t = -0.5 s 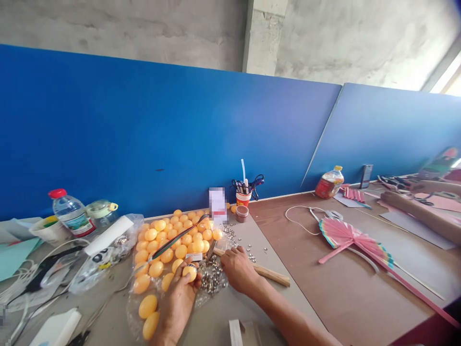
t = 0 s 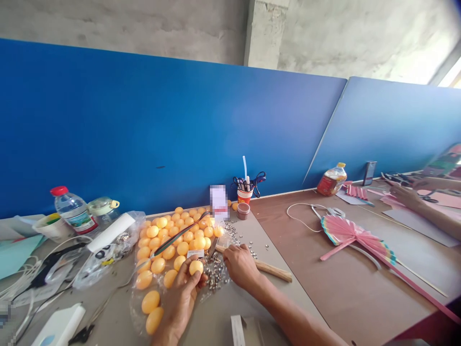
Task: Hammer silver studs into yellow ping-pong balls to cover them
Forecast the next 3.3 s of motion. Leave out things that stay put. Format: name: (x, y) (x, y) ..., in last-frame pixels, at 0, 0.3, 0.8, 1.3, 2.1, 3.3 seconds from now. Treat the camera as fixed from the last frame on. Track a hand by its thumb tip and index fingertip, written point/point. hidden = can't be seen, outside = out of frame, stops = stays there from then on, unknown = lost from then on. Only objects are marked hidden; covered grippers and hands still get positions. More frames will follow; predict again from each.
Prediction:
yellow ping-pong ball with silver studs: (196, 268) (195, 268) (201, 268) (201, 269) (204, 268) (205, 271)
left hand: (199, 268)/(197, 255) (200, 270)/(195, 258) (203, 271)/(200, 259) (204, 271)/(199, 262) (207, 272)/(203, 260) (208, 275)/(205, 261)
right hand: (229, 261)/(226, 265) (230, 260)/(224, 263) (214, 268)/(216, 268) (210, 273)/(213, 271) stops

